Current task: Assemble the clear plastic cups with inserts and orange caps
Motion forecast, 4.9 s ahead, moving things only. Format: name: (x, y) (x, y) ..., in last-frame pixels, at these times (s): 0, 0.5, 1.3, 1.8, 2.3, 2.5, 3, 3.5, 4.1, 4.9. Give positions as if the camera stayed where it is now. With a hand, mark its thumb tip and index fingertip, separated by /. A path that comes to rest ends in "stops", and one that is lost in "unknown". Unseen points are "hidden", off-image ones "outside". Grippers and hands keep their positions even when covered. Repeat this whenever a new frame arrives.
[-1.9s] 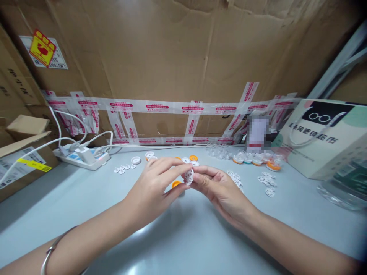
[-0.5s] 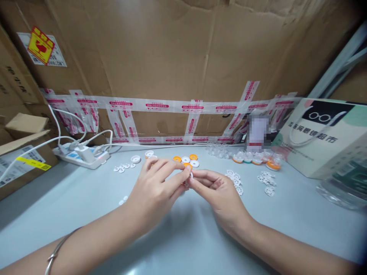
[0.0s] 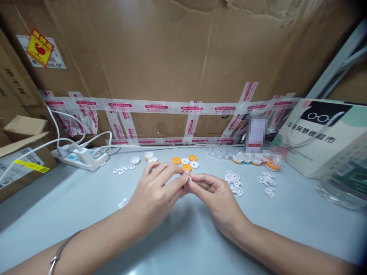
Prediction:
white perforated basket insert: (189, 180) (183, 173) (184, 175) (184, 178) (188, 177) (198, 161) (195, 167) (185, 164) (179, 162) (181, 168)
small translucent basket flap: hidden hidden (229, 171) (198, 195) (198, 197) (198, 197) (187, 181) (171, 159) (169, 157) (175, 166)
left hand: (185, 183)/(189, 179) (181, 180)/(185, 169) (181, 182)/(187, 171) (182, 186)/(188, 174) (188, 184)/(191, 166) (189, 189)/(194, 173) (193, 199)/(197, 200) (173, 160)/(177, 156) (170, 162)/(180, 153) (178, 172)/(188, 162)
right hand: (186, 183)/(183, 177) (221, 160)/(222, 160) (230, 173)/(230, 172) (196, 193)/(197, 194) (192, 174)/(184, 171) (202, 160)/(198, 157) (200, 165)/(193, 157) (189, 160)/(183, 156) (181, 168)/(174, 152) (185, 170)/(189, 157)

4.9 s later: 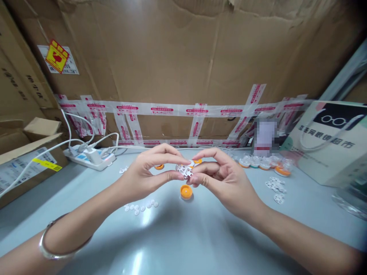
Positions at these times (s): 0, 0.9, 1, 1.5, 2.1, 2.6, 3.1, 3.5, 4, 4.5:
white perforated basket insert: (186, 171) (190, 175) (188, 176) (188, 169) (188, 168) (180, 177) (183, 185) stops
left hand: (183, 175)/(194, 165) (183, 178)/(199, 172) (183, 179)/(200, 172) (187, 170)/(190, 171) (187, 172)/(192, 167) (182, 181)/(184, 176) (183, 186)/(190, 185) (181, 185)/(192, 184) (182, 186)/(190, 188) (183, 187)/(190, 182)
right hand: (191, 173)/(195, 160) (192, 181)/(198, 164) (192, 174)/(197, 162) (194, 172)/(201, 158) (194, 168)/(203, 157) (191, 205)/(187, 183) (183, 198)/(183, 189) (181, 199)/(185, 191) stops

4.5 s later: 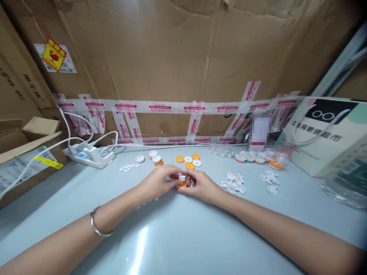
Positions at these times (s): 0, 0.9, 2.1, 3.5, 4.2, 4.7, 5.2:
white perforated basket insert: (182, 179) (182, 180) (190, 167) (188, 159) (182, 147) (176, 142) (176, 148)
orange cap with white base: (182, 184) (181, 185) (187, 175) (186, 169) (182, 156) (178, 151) (181, 160)
clear plastic cup: hidden (233, 151) (195, 155) (189, 156) (183, 146) (176, 141) (177, 147)
left hand: (182, 181)/(189, 176) (184, 190)/(182, 183) (191, 181)/(195, 173) (187, 170)/(194, 172) (182, 157)/(187, 149) (180, 153)/(184, 150) (180, 158)/(188, 155)
right hand: (178, 191)/(182, 184) (228, 151)/(230, 147) (202, 156)/(198, 145) (190, 170)/(186, 148) (184, 165)/(188, 135) (185, 160)/(176, 160) (187, 162)/(175, 167)

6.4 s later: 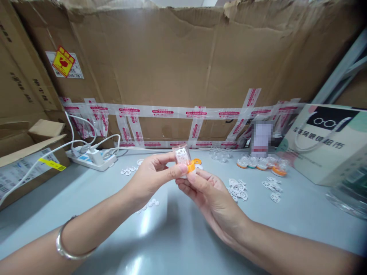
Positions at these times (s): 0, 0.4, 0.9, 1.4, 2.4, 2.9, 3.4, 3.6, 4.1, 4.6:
white perforated basket insert: (182, 156) (182, 157) (184, 162) (237, 152) (257, 164) stops
orange cap with white base: (188, 168) (188, 170) (183, 171) (232, 157) (253, 170) stops
clear plastic cup: (182, 155) (182, 156) (185, 162) (238, 150) (258, 162) stops
small white gear: hidden hidden hidden hidden hidden (128, 172) (148, 180) (157, 183) (183, 193) (182, 192)
left hand: (187, 167)/(193, 164) (187, 168)/(195, 162) (187, 171)/(191, 161) (190, 180)/(190, 163) (172, 162)/(175, 167) (125, 171)/(127, 169) (131, 170)/(133, 173) (155, 181)/(157, 186) (184, 195)/(188, 197) (173, 172)/(176, 173)
right hand: (188, 173)/(179, 166) (189, 173)/(179, 169) (188, 164)/(181, 162) (240, 148)/(237, 149) (250, 165)/(263, 162) (217, 179)/(230, 188) (211, 192)/(224, 201) (210, 193)/(223, 202) (214, 187)/(225, 198) (217, 183)/(225, 194)

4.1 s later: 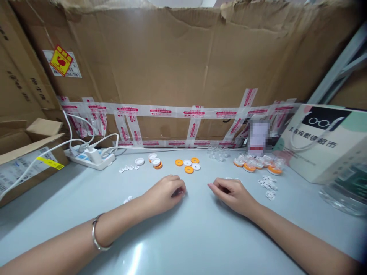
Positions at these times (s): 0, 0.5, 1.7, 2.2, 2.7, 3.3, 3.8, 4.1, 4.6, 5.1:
white disc with center hole: (196, 167) (196, 167) (196, 169) (198, 176) (180, 185) (180, 189) (180, 190) (181, 188) stops
white round cap: (156, 161) (156, 161) (156, 161) (156, 161) (156, 161) (156, 160) (150, 172) stops
left hand: (181, 193)/(185, 195) (171, 170)/(174, 171) (151, 175)/(146, 180) (151, 175)/(147, 180) (153, 179)/(150, 182) (150, 168)/(157, 162) (147, 171)/(149, 175) (132, 168)/(135, 169) (105, 181)/(109, 185) (110, 179)/(110, 183)
right hand: (210, 185)/(221, 196) (213, 181)/(221, 192) (197, 172)/(197, 168) (203, 179)/(202, 181) (182, 192)/(177, 186) (182, 196)/(179, 189) (183, 196)/(179, 188) (184, 194)/(178, 188) stops

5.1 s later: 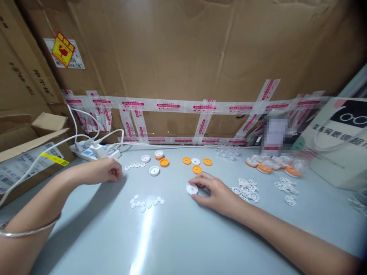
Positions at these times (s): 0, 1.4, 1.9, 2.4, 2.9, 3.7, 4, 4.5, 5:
small white gear: (120, 173) hidden (189, 185) stops
left hand: (116, 177)/(116, 181) (188, 188)/(191, 192) (184, 191)/(189, 193) (184, 191)/(190, 190) (185, 191)/(190, 191) (184, 192)/(190, 192) (183, 193)/(187, 193) (159, 186)/(161, 189) (158, 208)/(155, 204)
right hand: (195, 194)/(188, 187) (191, 195)/(189, 186) (190, 196)/(188, 184) (192, 192)/(190, 189) (193, 192)/(188, 189) (193, 194)/(185, 192) (192, 194)/(186, 194) (191, 195)/(188, 191) (188, 197)/(187, 185)

